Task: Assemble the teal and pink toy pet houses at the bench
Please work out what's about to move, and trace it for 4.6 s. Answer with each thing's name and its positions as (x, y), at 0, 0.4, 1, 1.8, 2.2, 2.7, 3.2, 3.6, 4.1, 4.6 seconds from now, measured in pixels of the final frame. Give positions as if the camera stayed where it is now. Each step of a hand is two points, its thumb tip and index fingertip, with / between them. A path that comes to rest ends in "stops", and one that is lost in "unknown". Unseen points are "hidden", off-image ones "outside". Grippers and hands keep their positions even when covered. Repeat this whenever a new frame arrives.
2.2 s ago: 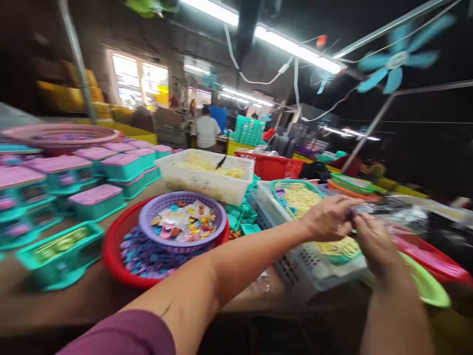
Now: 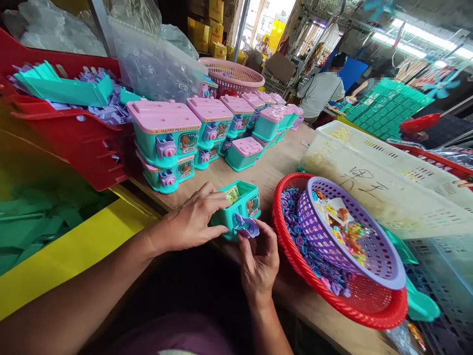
purple plastic door piece: (246, 226) (247, 229) (244, 231) (241, 238) (240, 240) (243, 235) (242, 236) (244, 234) (240, 235) (236, 233)
left hand: (225, 226)/(233, 210) (225, 228)/(233, 221) (228, 228)/(233, 222) (230, 228)/(233, 227) (229, 230)/(233, 229) (228, 230)/(237, 227) (228, 232)/(236, 232) (242, 228)/(239, 227) (238, 220)/(242, 213) (236, 221)/(250, 190)
right hand: (243, 237)/(254, 223) (241, 239)/(253, 227) (239, 242)/(252, 226) (239, 247)/(246, 234) (238, 249)/(246, 236) (239, 243)/(247, 228) (238, 244)/(243, 235) (239, 243)/(242, 233) (235, 242)/(239, 233) (233, 242)/(238, 237)

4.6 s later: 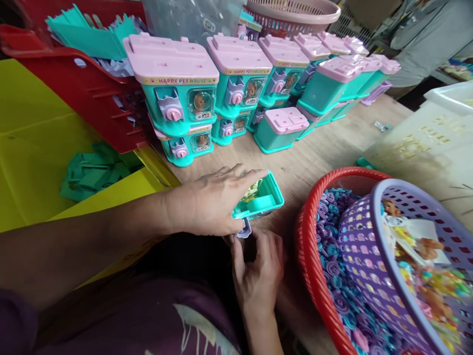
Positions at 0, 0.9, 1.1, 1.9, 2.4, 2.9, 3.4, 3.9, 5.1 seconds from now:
open teal toy house body: (259, 198) (253, 206) (249, 203) (250, 201) (250, 200) (242, 197) (243, 198) (231, 199) (224, 201)
purple plastic door piece: (244, 229) (240, 226) (237, 228) (239, 224) (240, 222) (239, 219) (236, 211) (222, 202) (210, 218)
left hand: (244, 217)/(272, 180) (229, 250)/(267, 175) (241, 242)/(240, 164) (250, 229)/(247, 180) (248, 227)/(246, 183) (236, 227)/(248, 180) (235, 219)/(239, 159) (220, 210)/(228, 160) (213, 211)/(218, 171)
right hand: (238, 238)/(245, 233) (243, 245)/(254, 226) (238, 237)/(246, 206) (249, 226)/(252, 224) (251, 220)/(256, 220) (250, 219)/(254, 214) (253, 217)/(257, 193) (241, 205)/(254, 179) (226, 220)/(251, 199)

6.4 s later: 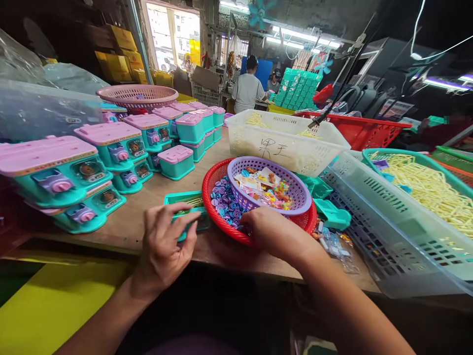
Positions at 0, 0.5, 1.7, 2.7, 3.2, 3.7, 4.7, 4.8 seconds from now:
small pink knob: hidden hidden hidden hidden hidden hidden (273, 219) (263, 226)
left hand: (196, 224)/(203, 214) (242, 224)/(249, 236) (245, 224)/(245, 225) (244, 220)/(246, 219) (243, 221)/(245, 220) (245, 222)/(244, 222) (258, 223)/(263, 214) (255, 233)/(262, 223)
right hand: (253, 227)/(247, 236) (272, 234)/(260, 238) (284, 237)/(272, 236) (275, 230)/(274, 230) (297, 223)/(286, 229) (279, 231)/(277, 232) (275, 221)/(272, 224) (268, 230)/(261, 227)

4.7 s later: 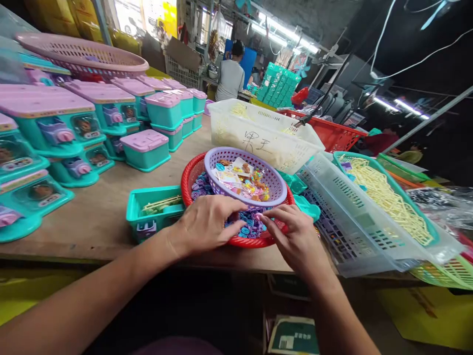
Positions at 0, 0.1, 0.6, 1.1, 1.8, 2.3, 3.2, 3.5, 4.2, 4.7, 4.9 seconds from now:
open teal toy house body: (154, 212) (154, 212) (154, 212) (158, 213) (128, 219) (130, 218) stops
purple plastic door piece: (146, 229) (146, 229) (146, 229) (147, 230) (127, 229) (131, 233) (138, 231) (138, 231) (141, 232) (134, 223) (133, 223)
small pink knob: (259, 216) (251, 225) (164, 259) (163, 239) (140, 233) (138, 232) (147, 230) stops
left hand: (244, 221)/(249, 211) (243, 233)/(250, 221) (161, 264)/(174, 258) (139, 239)/(150, 218) (109, 207)/(101, 228) (113, 210)/(105, 231) (121, 209)/(113, 231) (122, 210)/(113, 232) (133, 215)/(114, 233) (136, 222)/(107, 235) (136, 222)/(106, 236)
right hand: (262, 218)/(258, 221) (256, 229)/(248, 226) (173, 269)/(161, 264) (168, 241)/(166, 243) (147, 234)/(144, 236) (146, 235)/(140, 237) (154, 236)/(149, 234) stops

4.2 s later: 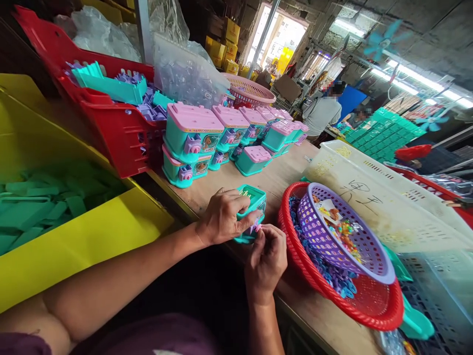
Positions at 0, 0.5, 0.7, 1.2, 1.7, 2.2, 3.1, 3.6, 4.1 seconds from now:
purple plastic door piece: (253, 226) (252, 216) (252, 216) (252, 217) (256, 222) (255, 216) (256, 218) (256, 221) (259, 226)
left hand: (259, 212)/(242, 217) (256, 218)/(241, 217) (257, 217)/(240, 217) (257, 218)/(240, 218) (261, 224)/(246, 223) (260, 218)/(244, 216) (261, 220)/(245, 218) (261, 223)/(246, 221) (257, 231)/(258, 223)

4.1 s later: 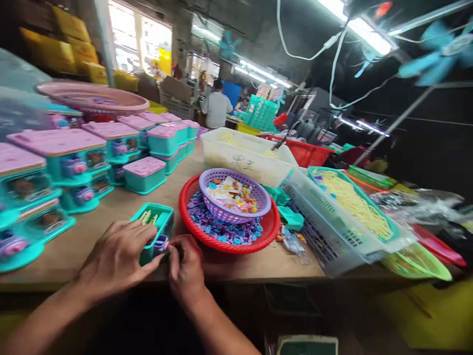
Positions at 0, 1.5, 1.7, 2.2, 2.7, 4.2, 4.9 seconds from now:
open teal toy house body: (154, 230) (151, 204) (163, 197) (160, 201) stops
purple plastic door piece: (161, 243) hidden hidden hidden hidden (153, 220) (153, 220)
left hand: (159, 250)/(156, 241) (158, 207)/(162, 189) (183, 194)/(188, 183) (252, 190)/(249, 192) (239, 199)/(231, 203) (275, 228)/(269, 224) (269, 227)/(266, 227)
right hand: (172, 249)/(164, 250) (131, 262)/(159, 216) (143, 269)/(175, 214) (246, 200)/(245, 198) (251, 209)/(248, 208) (261, 203)/(254, 199) (266, 204)/(257, 200)

